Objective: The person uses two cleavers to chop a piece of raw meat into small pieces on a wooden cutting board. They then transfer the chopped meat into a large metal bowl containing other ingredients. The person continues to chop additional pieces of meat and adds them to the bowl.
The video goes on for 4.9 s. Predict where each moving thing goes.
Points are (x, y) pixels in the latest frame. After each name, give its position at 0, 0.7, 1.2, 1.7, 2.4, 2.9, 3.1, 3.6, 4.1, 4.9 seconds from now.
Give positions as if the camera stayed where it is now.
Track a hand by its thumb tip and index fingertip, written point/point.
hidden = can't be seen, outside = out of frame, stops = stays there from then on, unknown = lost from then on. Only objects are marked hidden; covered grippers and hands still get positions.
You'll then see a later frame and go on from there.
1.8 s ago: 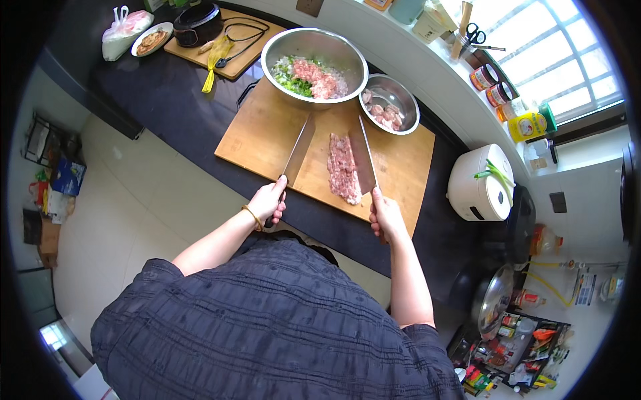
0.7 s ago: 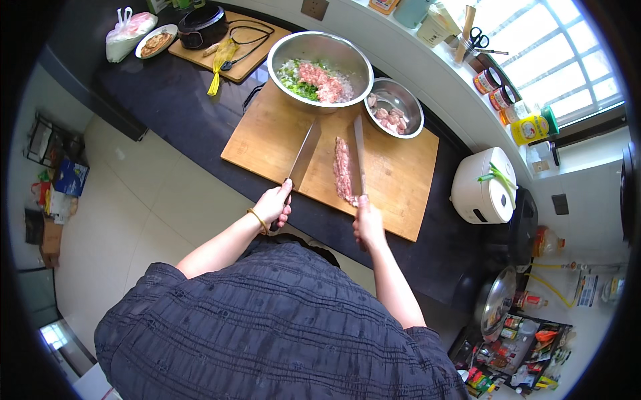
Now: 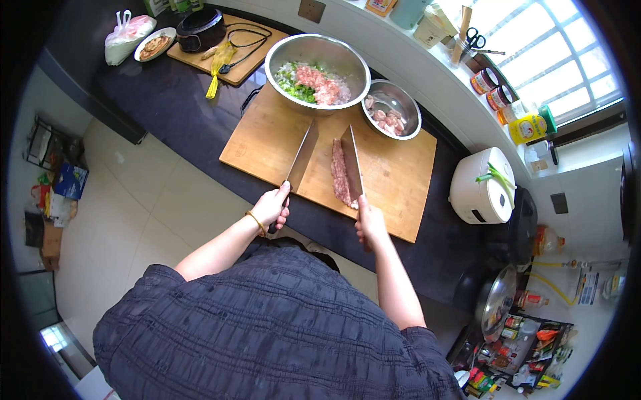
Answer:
black-handled cleaver: (301, 163) (306, 163) (315, 171) (307, 169) (306, 167) (304, 167) (302, 167) (298, 166) (292, 163) (323, 149)
wooden-handled cleaver: (353, 169) (367, 168) (370, 200) (346, 152) (367, 176) (364, 160) (354, 166) (346, 179) (337, 204) (407, 182)
portion of chopped raw meat: (340, 174) (340, 174) (349, 175) (345, 170) (343, 177) (343, 177) (343, 177) (343, 177) (349, 175) (372, 173)
left hand: (288, 181)/(287, 202) (294, 182)/(292, 204) (302, 192)/(301, 213) (294, 189)/(294, 211) (293, 186)/(292, 208) (292, 186)/(292, 208) (290, 187)/(289, 210) (286, 186)/(287, 208) (279, 184)/(281, 206) (311, 164)/(303, 184)
right hand: (361, 195)/(360, 216) (381, 196)/(374, 219) (378, 231)/(360, 247) (346, 187)/(344, 203) (381, 200)/(376, 221) (374, 199)/(368, 218) (370, 194)/(371, 216) (360, 209)/(361, 231) (361, 236)/(372, 241) (413, 216)/(400, 234)

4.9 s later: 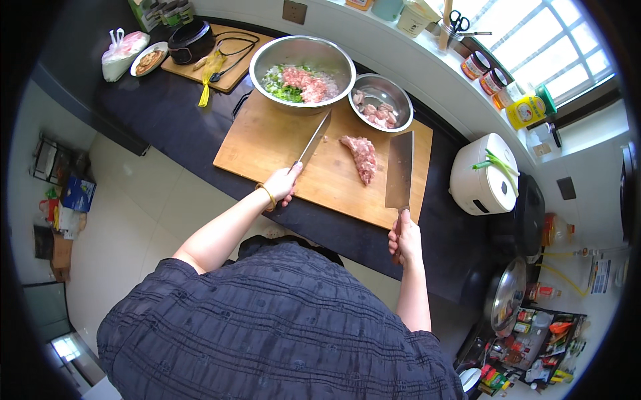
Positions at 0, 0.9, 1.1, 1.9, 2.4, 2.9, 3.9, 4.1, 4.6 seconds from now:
black-handled cleaver: (311, 147) (319, 173) (315, 165) (313, 162) (306, 162) stops
wooden-handled cleaver: (400, 175) (378, 167) (391, 171) (364, 175) (378, 160) (371, 163) (385, 164) (372, 168) (360, 172)
left hand: (301, 163)/(294, 184) (298, 190)/(287, 208) (294, 188)/(287, 209) stops
right hand: (407, 209)/(396, 229) (384, 197)/(380, 216) (389, 211)/(378, 229) (369, 204)/(367, 224) (382, 197)/(377, 218) (380, 194)/(377, 216) (390, 201)/(386, 222) (383, 200)/(378, 222) (370, 200)/(369, 222)

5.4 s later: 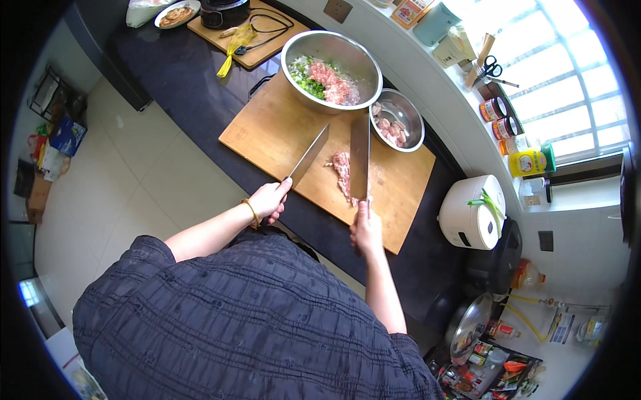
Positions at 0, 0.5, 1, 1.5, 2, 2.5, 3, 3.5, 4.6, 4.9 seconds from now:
black-handled cleaver: (307, 162) (304, 160) (296, 159) (297, 159) (296, 158) (297, 158) (295, 159) (295, 159) (306, 163) (312, 170)
wooden-handled cleaver: (361, 162) (348, 171) (333, 174) (343, 164) (342, 164) (339, 169) (346, 158) (343, 162) (377, 179) (385, 181)
left hand: (291, 179)/(282, 200) (288, 177)/(281, 199) (281, 178)/(276, 199) (280, 178)/(275, 200) (279, 177)/(275, 199) (280, 177)/(275, 200) (278, 177)/(274, 199) (278, 177)/(273, 199) (290, 180)/(284, 202) (297, 188)/(292, 209)
right hand: (362, 201)/(356, 222) (357, 201)/(351, 224) (342, 205)/(338, 227) (346, 200)/(342, 221) (348, 199)/(343, 220) (343, 199)/(343, 216) (348, 194)/(345, 210) (348, 191)/(345, 211) (381, 211)/(373, 231) (389, 213)/(381, 233)

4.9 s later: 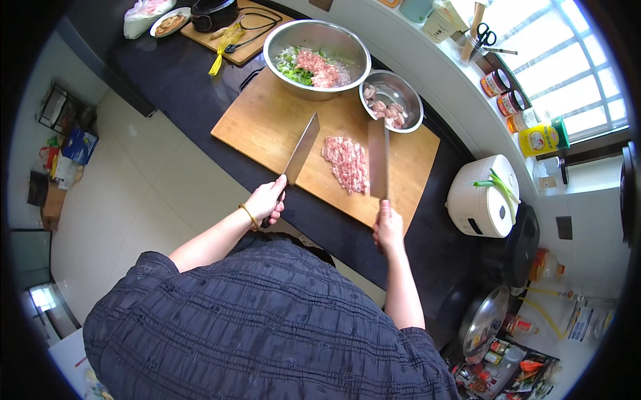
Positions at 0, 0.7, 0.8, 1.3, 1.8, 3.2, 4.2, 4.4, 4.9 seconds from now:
black-handled cleaver: (299, 156) (306, 158) (305, 157) (296, 151) (294, 152) (278, 152) stops
wooden-handled cleaver: (379, 164) (367, 167) (354, 158) (352, 153) (357, 163) (343, 162) (343, 165) (346, 155) (348, 150)
portion of chopped raw meat: (348, 164) (348, 164) (341, 162) (336, 157) (339, 163) stops
left hand: (284, 175)/(282, 197) (290, 179)/(286, 200) (288, 177)/(285, 199) (278, 168)/(273, 190) (277, 167)/(271, 189) (263, 170)/(262, 193) stops
right hand: (385, 198)/(378, 220) (364, 195)/(352, 213) (348, 190)/(349, 203) (346, 193)/(347, 203) (362, 189)/(358, 208) (358, 201)/(364, 215) (367, 189)/(374, 211) (363, 185)/(368, 203) (372, 176)/(381, 200)

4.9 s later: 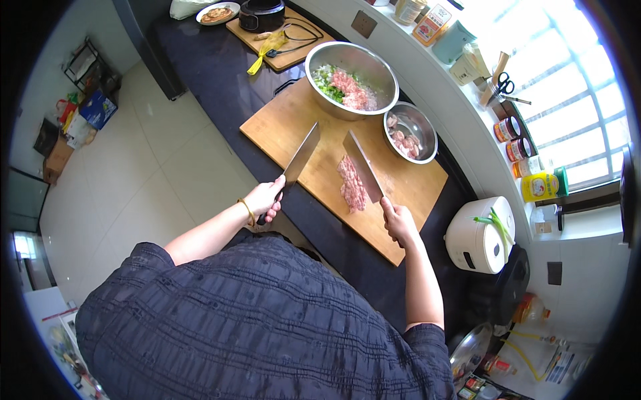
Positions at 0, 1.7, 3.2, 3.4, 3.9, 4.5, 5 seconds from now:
black-handled cleaver: (299, 159) hidden hidden (315, 151) stops
wooden-handled cleaver: (366, 170) (352, 172) (382, 178) (370, 181) (360, 182) (363, 175) (377, 173)
right hand: (383, 198)/(388, 222) (345, 199)/(333, 218) (368, 207)/(352, 221) (365, 206)/(350, 221) (352, 207)/(338, 223) (357, 200)/(342, 217) (370, 204)/(357, 223)

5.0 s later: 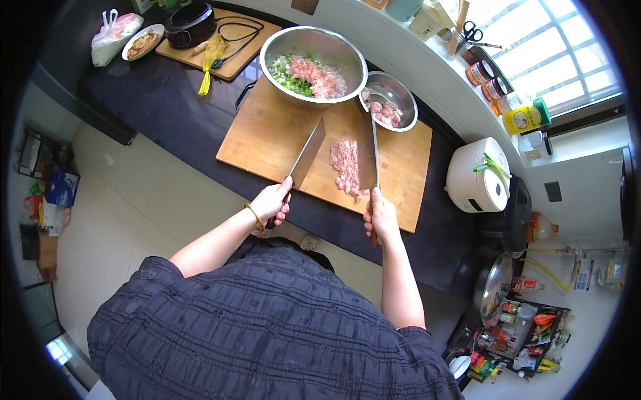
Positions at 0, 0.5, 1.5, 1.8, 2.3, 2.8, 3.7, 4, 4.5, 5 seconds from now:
black-handled cleaver: (306, 159) (308, 161) (313, 169) (316, 167) (317, 159) (315, 156) (312, 149) (309, 151) (322, 156) (347, 148)
wooden-handled cleaver: (372, 157) (370, 171) (374, 174) (376, 175) (382, 168) (370, 172) (373, 188) (403, 196) (363, 183) (377, 160)
portion of chopped raw meat: (347, 168) (347, 168) (347, 168) (347, 168) (347, 168) (347, 168) (347, 168) (347, 168) (351, 166) (372, 150)
left hand: (290, 177)/(286, 200) (293, 180)/(290, 202) (301, 187)/(299, 210) (303, 185)/(301, 208) (301, 175)/(295, 198) unknown
right hand: (375, 190)/(368, 210) (378, 196)/(374, 217) (384, 200)/(379, 220) (383, 201)/(375, 221) (372, 201)/(357, 217) (367, 198)/(354, 215) (369, 215)/(352, 229) (397, 231)/(379, 235) (353, 209)/(335, 216) (370, 193)/(350, 202)

